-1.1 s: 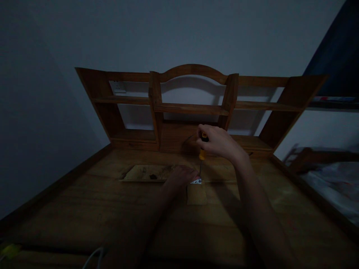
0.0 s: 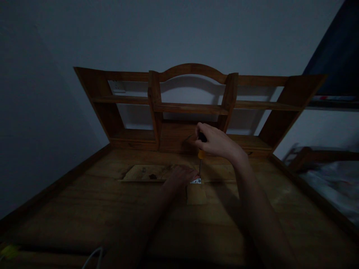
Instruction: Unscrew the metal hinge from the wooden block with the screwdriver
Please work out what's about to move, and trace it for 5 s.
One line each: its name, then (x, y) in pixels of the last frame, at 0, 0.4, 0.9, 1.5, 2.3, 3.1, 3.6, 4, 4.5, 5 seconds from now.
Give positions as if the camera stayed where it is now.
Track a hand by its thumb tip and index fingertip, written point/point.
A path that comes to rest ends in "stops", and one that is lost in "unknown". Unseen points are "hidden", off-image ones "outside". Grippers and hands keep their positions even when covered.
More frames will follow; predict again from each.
left hand: (198, 177)/(192, 177) (198, 177)/(193, 177) (198, 177)/(193, 177) (198, 177)/(193, 178) (199, 176)/(199, 173) (197, 175)/(198, 175) (198, 175)/(198, 174) (200, 175)/(198, 175) (197, 163)/(200, 174) (198, 164)/(202, 173)
right hand: (198, 141)/(198, 138) (199, 141)/(195, 132) (199, 142)/(197, 136) (199, 141)/(198, 134) (198, 142)/(198, 137) (198, 142)/(192, 131) (198, 144)/(193, 133) (198, 144)/(195, 134) (200, 143)/(199, 138) (199, 142)/(198, 138)

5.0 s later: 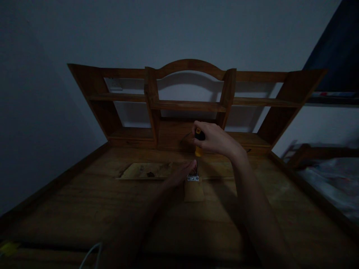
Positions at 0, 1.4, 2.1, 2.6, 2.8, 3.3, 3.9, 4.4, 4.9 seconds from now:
left hand: (196, 162)/(200, 171) (195, 160)/(197, 169) (192, 156)/(196, 170) (193, 157)/(196, 170) (192, 157)/(195, 170) (193, 158)/(195, 172) (195, 160)/(196, 172) (197, 170)/(200, 174) (197, 176)/(200, 175)

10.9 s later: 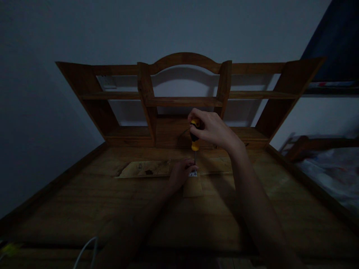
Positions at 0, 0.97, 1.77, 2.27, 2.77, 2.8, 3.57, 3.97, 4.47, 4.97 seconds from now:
yellow and black screwdriver: (195, 143) (196, 145) (197, 143) (198, 140) (210, 128) stops
right hand: (193, 128)/(190, 124) (189, 130)/(193, 122) (194, 130)/(193, 122) (197, 125)/(196, 118) (213, 113)/(213, 103) stops

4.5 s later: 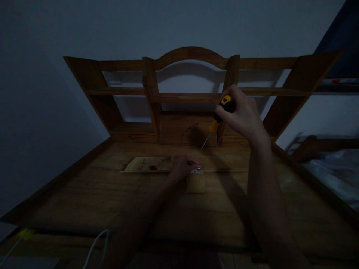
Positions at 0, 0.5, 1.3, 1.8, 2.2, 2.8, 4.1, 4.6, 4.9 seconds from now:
yellow and black screwdriver: (215, 123) (216, 125) (217, 124) (217, 125) (216, 126) (214, 128) (211, 130) stops
left hand: (201, 166)/(200, 165) (202, 166)/(198, 166) (200, 166)/(198, 166) (202, 166)/(198, 165) (201, 167)/(201, 165) (202, 163)/(199, 163) (201, 160)/(201, 159) stops
right hand: (219, 108)/(218, 98) (219, 109)/(219, 100) (220, 109)/(220, 101) (220, 110)/(221, 101) (219, 111)/(220, 102) (216, 113)/(216, 105) (214, 114)/(213, 106) (214, 114)/(213, 107) (211, 113)/(214, 109)

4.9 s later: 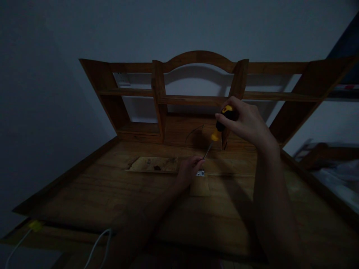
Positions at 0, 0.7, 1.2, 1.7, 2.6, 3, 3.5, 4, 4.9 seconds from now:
yellow and black screwdriver: (217, 133) (217, 132) (215, 131) (211, 128) (230, 117) (206, 140) (201, 144) stops
small metal screw: (204, 159) (203, 159) (200, 156) (199, 155) (137, 163) (111, 166) stops
left hand: (203, 161)/(204, 160) (203, 160)/(203, 161) (198, 157)/(200, 159) (195, 156)/(199, 156) (121, 157)/(124, 157) (193, 158)/(190, 159) (191, 165)/(193, 168) stops
right hand: (218, 116)/(221, 112) (215, 114)/(222, 109) (216, 117)/(220, 108) (214, 118)/(211, 104) (237, 103)/(241, 88) (205, 131)/(207, 125) (197, 135)/(201, 128) stops

